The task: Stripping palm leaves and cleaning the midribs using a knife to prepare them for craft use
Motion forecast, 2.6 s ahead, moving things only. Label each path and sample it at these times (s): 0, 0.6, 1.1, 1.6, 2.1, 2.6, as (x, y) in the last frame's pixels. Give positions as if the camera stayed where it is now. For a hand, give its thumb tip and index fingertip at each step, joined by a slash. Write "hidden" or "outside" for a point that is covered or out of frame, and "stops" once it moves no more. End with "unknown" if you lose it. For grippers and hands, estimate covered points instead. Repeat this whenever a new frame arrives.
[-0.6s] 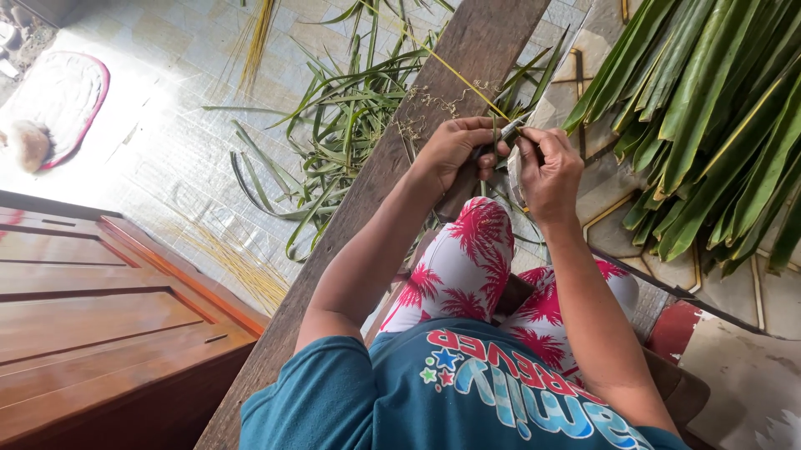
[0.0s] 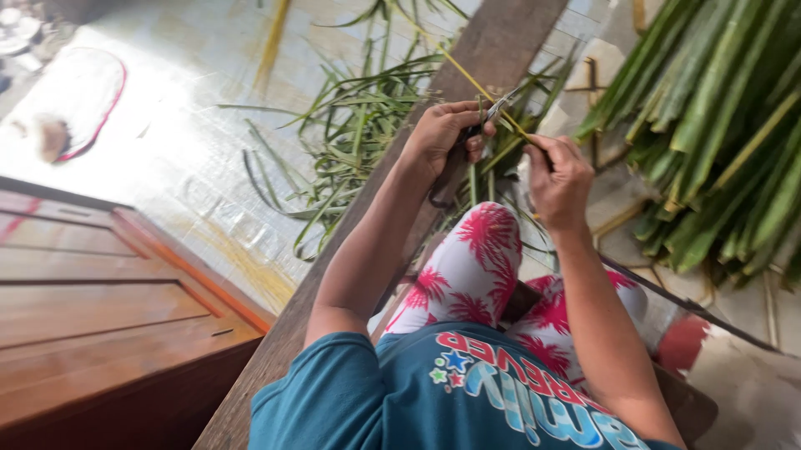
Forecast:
dark-handled knife: (469, 140) (445, 141) (501, 174) (484, 155) (461, 147) (494, 172)
left hand: (484, 113)/(491, 105) (456, 106)/(461, 91) (521, 151)/(531, 141) (500, 132)/(507, 122) (478, 114)/(487, 100) (515, 146)/(521, 135)
right hand: (526, 142)/(527, 138) (540, 155)/(542, 147) (539, 155)/(540, 149) (532, 155)/(534, 149) (537, 154)/(536, 148) (531, 150)/(532, 147)

